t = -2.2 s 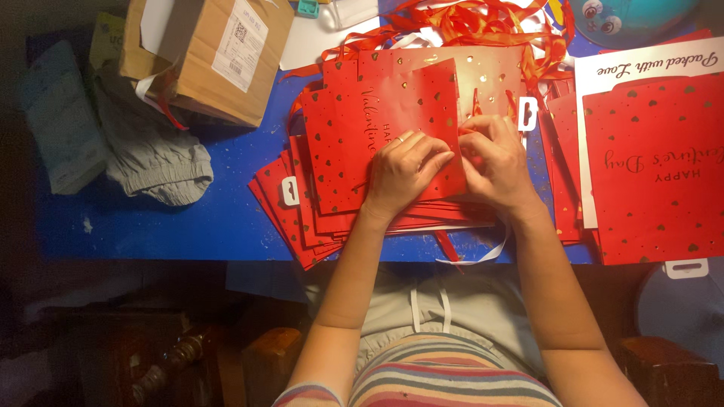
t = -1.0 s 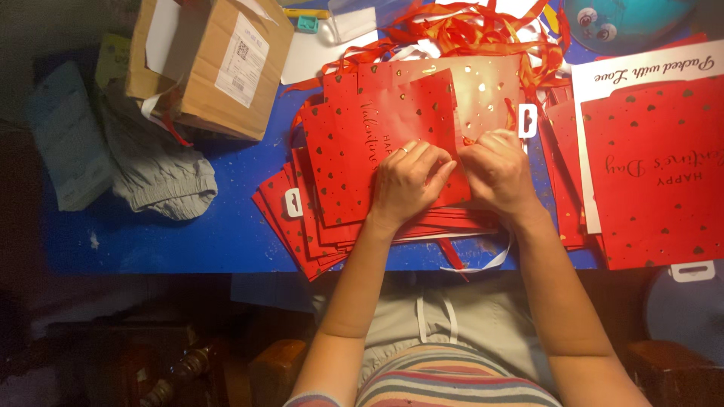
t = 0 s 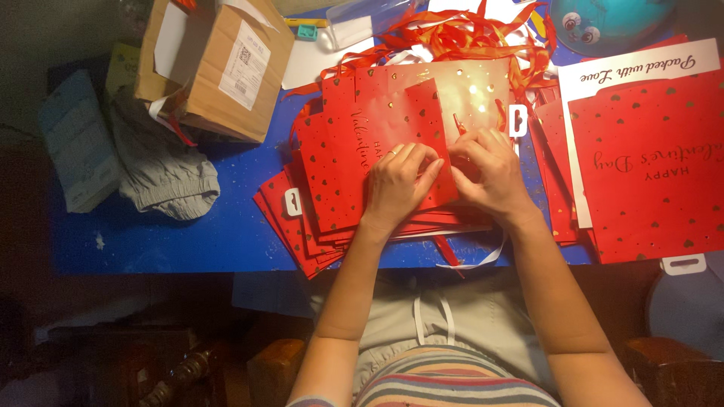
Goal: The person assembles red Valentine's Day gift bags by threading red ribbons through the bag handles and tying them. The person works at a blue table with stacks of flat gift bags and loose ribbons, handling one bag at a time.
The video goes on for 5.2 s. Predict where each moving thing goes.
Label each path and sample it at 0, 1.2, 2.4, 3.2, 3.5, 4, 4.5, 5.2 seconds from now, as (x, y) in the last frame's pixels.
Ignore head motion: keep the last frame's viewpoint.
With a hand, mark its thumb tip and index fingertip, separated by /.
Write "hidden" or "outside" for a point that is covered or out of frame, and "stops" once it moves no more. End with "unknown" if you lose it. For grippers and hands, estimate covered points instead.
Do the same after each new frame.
left hand: (441, 161)/(430, 160) (439, 167)/(431, 164) (439, 168)/(432, 161) (444, 172)/(431, 168) (459, 178)/(429, 168) (439, 168)/(424, 167) (417, 167)/(419, 142) (452, 183)/(441, 177)
right hand: (455, 169)/(454, 153) (454, 171)/(453, 152) (454, 169)/(456, 159) (452, 173)/(452, 161) (450, 176)/(453, 165) (516, 127)/(518, 120) (472, 149)/(474, 143) (451, 157)/(450, 126)

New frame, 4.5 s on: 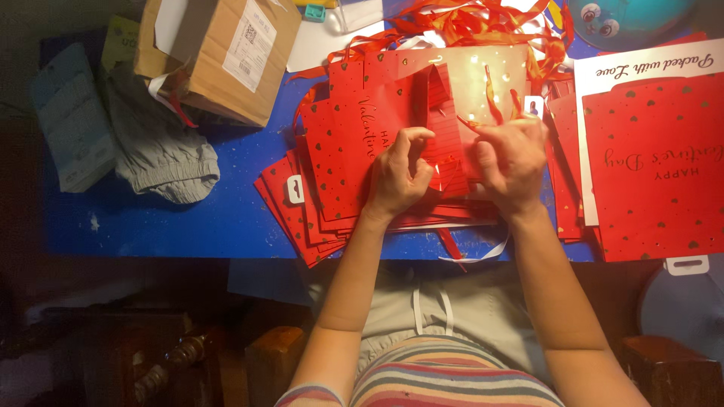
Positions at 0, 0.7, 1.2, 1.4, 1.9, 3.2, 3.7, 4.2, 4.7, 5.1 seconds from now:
red Valentine's gift bag: (382, 144) (386, 155) (399, 152) (401, 158) (397, 161) stops
red ribbon handle: hidden hidden hidden (463, 148) (462, 159) (450, 159) (448, 164) (449, 160) (446, 160) (441, 161)
left hand: (421, 158)/(425, 133) (458, 177)/(447, 170) (433, 178)/(428, 175) (459, 132)/(454, 123) (459, 145)/(445, 144) (439, 144)/(442, 135) (438, 149)/(449, 139) (438, 145)/(446, 137) (431, 145)/(440, 139) (424, 147)/(433, 142)
right hand: (478, 142)/(481, 136) (456, 150)/(456, 118) (487, 156)/(465, 140) (498, 114)/(489, 98) (484, 120)/(477, 109) (471, 131)/(465, 121) (462, 148)/(459, 130) (468, 132)/(470, 126) (471, 138)/(475, 125) (469, 145)/(459, 126)

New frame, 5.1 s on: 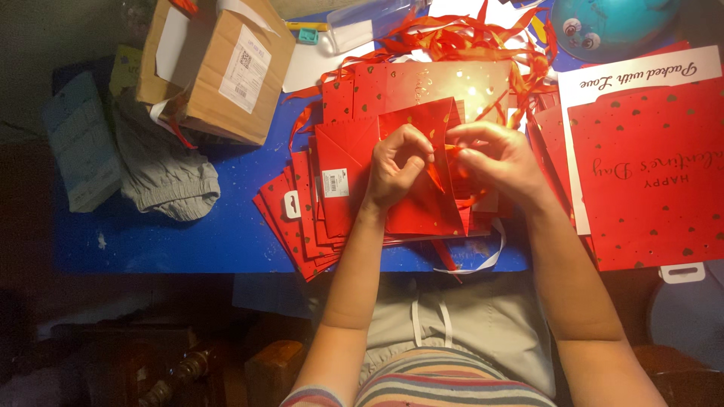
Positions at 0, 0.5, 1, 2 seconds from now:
red ribbon handle: (437, 172) (444, 173) (430, 186) (431, 171)
left hand: (419, 159)/(427, 154) (430, 155)/(430, 149) (442, 148)/(436, 125) (444, 139)/(428, 136)

